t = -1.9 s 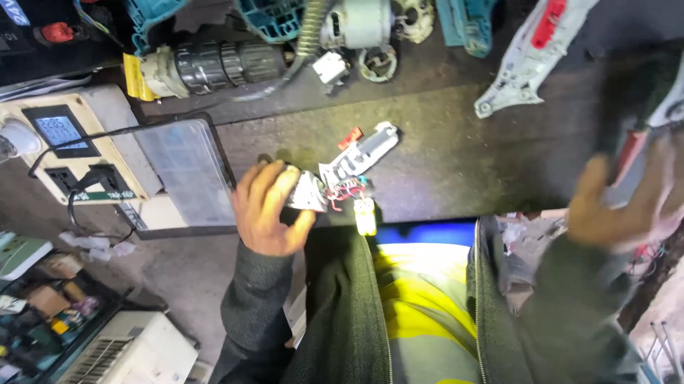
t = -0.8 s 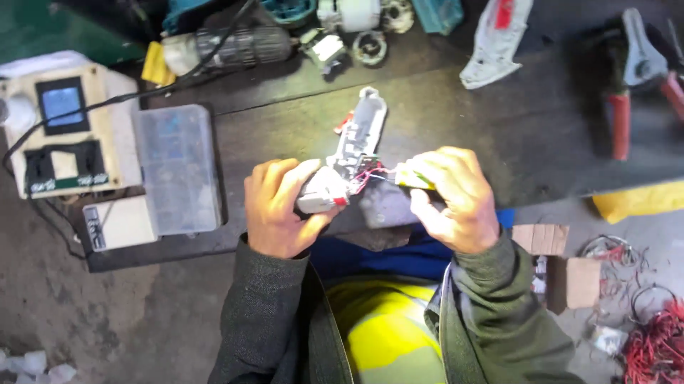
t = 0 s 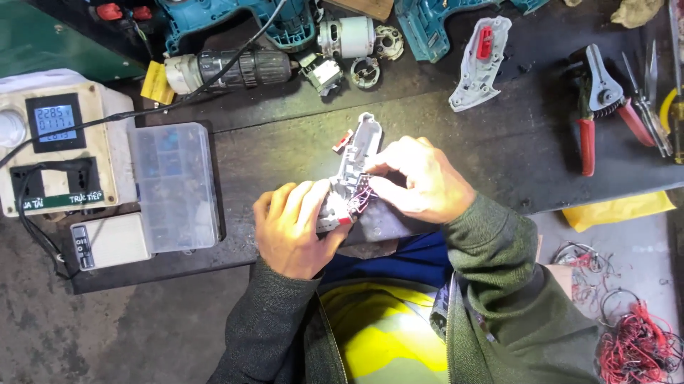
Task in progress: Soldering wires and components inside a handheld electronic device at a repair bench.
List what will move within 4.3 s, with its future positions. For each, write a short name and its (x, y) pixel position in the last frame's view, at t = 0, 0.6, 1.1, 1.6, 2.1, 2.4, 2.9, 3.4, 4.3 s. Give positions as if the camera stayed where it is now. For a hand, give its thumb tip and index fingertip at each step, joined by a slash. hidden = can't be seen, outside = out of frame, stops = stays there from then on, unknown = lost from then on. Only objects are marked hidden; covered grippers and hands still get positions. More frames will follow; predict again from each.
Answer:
yellow battery pack: (410, 201) (409, 205) (413, 193) (416, 181) (415, 175) (410, 174) (406, 178) (405, 178) hidden
right hand: (368, 182)/(370, 170) (366, 181)/(366, 172) (367, 177)/(368, 162) (401, 187)/(403, 172) (400, 179)/(403, 164) (395, 178)/(399, 162) (393, 184)/(392, 169) (392, 179)/(392, 172) (362, 209)/(361, 205)

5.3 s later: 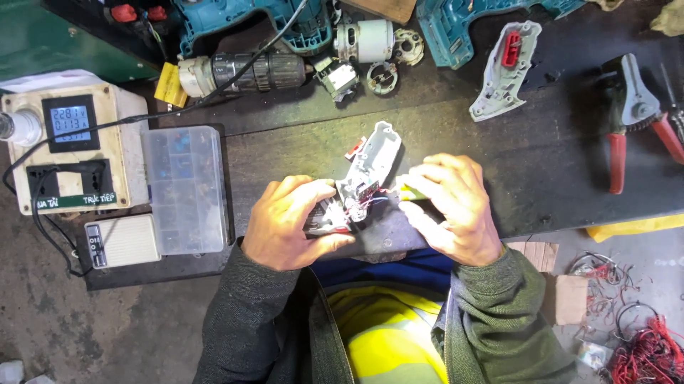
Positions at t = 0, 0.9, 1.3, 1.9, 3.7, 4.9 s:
left hand: (351, 236)/(335, 191) (345, 224)/(320, 185) (349, 219)/(317, 182) (351, 235)/(306, 189) (289, 318)/(304, 307) outside
right hand: (403, 202)/(406, 179) (395, 205)/(405, 169) (389, 207)/(397, 165) (446, 164)/(466, 119) (541, 248)/(528, 225) (540, 251)/(532, 218)

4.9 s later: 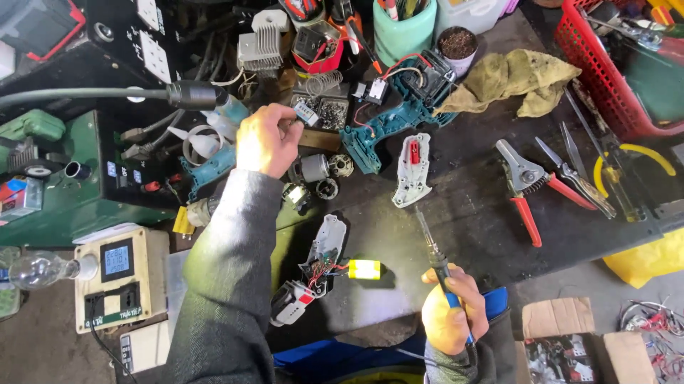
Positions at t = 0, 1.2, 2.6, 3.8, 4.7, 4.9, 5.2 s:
opened white cordless screwdriver: (316, 269) (316, 269) (316, 269) (323, 259) (325, 257) stops
blue-handled soldering iron: (445, 277) (446, 278) (347, 263) (352, 277) (352, 276) (368, 253) (355, 238)
small white and blue box sleeve: (306, 113) (295, 108) (267, 252) (256, 259) stops
small white tray of rosin flux: hidden hidden (329, 260) (338, 267) (338, 271) (345, 249) (341, 243)
left hand: (296, 127)/(293, 117) (310, 118)/(281, 103) (271, 242)/(264, 243) (300, 276)/(294, 278) (312, 275)/(306, 280) (316, 273)/(304, 282) (317, 278)/(306, 280)
right hand: (459, 310)/(448, 281) (460, 311)/(451, 287) (326, 275)/(333, 281) (329, 280)/(336, 288) (337, 277)/(337, 287) (350, 264)/(354, 271) (344, 255)/(348, 257)

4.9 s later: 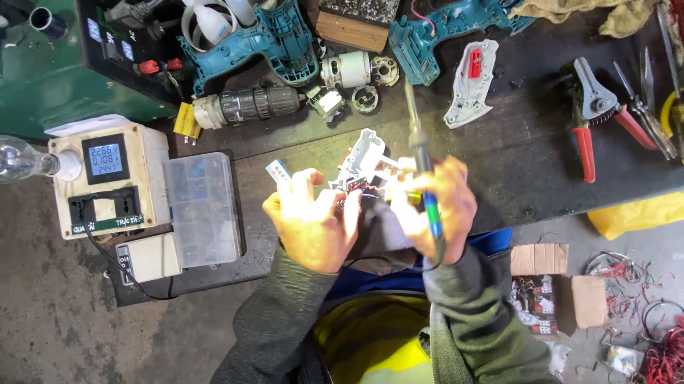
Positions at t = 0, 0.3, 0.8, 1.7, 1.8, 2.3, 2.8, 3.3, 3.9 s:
blue-handled soldering iron: (424, 171) (412, 152) (399, 155) (384, 180) (385, 180) (397, 188) (445, 241) (434, 230) (425, 229)
small white tray of rosin flux: (385, 169) (381, 162) (372, 165) (364, 189) (364, 190) (369, 195) (372, 188) stops
left hand: (357, 190)/(340, 200) (354, 197)/(340, 198) (353, 204)/(342, 202) (343, 202)/(345, 204) stops
right hand: (399, 182)/(407, 190) (393, 172)/(403, 173) (385, 173)/(393, 173) (378, 205)/(379, 199) (379, 205)/(380, 201) (384, 216)/(388, 208) (447, 241)/(438, 233) (425, 224)/(424, 223) (419, 228)/(415, 224)

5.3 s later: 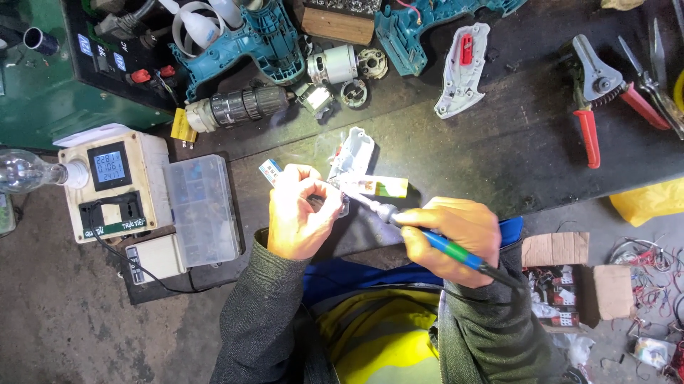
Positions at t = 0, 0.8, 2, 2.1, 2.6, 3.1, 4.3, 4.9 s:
blue-handled soldering iron: (411, 226) (459, 30) outside outside outside outside (442, 228) (414, 232)
left hand: (333, 194)/(334, 203) (332, 200)/(323, 213) (335, 208)/(337, 203) (338, 210)/(338, 203) (340, 207)/(336, 201) (338, 207)/(336, 201) (333, 200)/(331, 203) (333, 197)/(332, 200)
right hand: (408, 225)/(403, 222) (444, 27)/(447, 18) outside outside outside outside (430, 229)/(436, 213) (403, 243)/(411, 235)

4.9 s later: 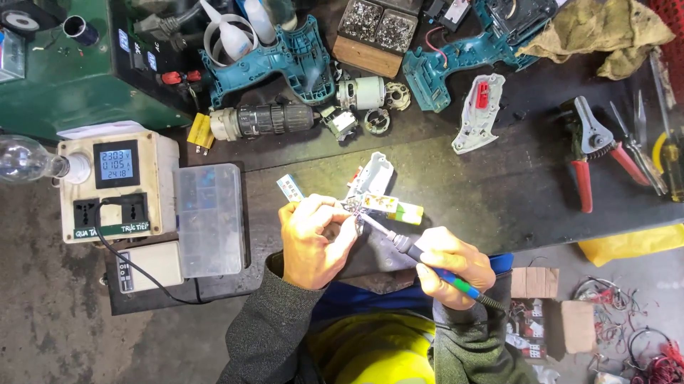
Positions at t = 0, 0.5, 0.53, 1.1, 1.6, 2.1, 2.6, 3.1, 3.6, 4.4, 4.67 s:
blue-handled soldering iron: (426, 259) (423, 258) (423, 258) (424, 256) (424, 256) (440, 255) (426, 205) (395, 210) (431, 241) stops
right hand: (416, 269)/(424, 261) (415, 265)/(422, 261) (417, 264)/(423, 260) (420, 265)/(424, 257) (421, 265)/(425, 258) (430, 261)/(437, 250) (397, 227)/(409, 209) (387, 221)/(385, 223) (426, 257)/(427, 235) (424, 244)/(423, 232) (424, 244)/(423, 236)

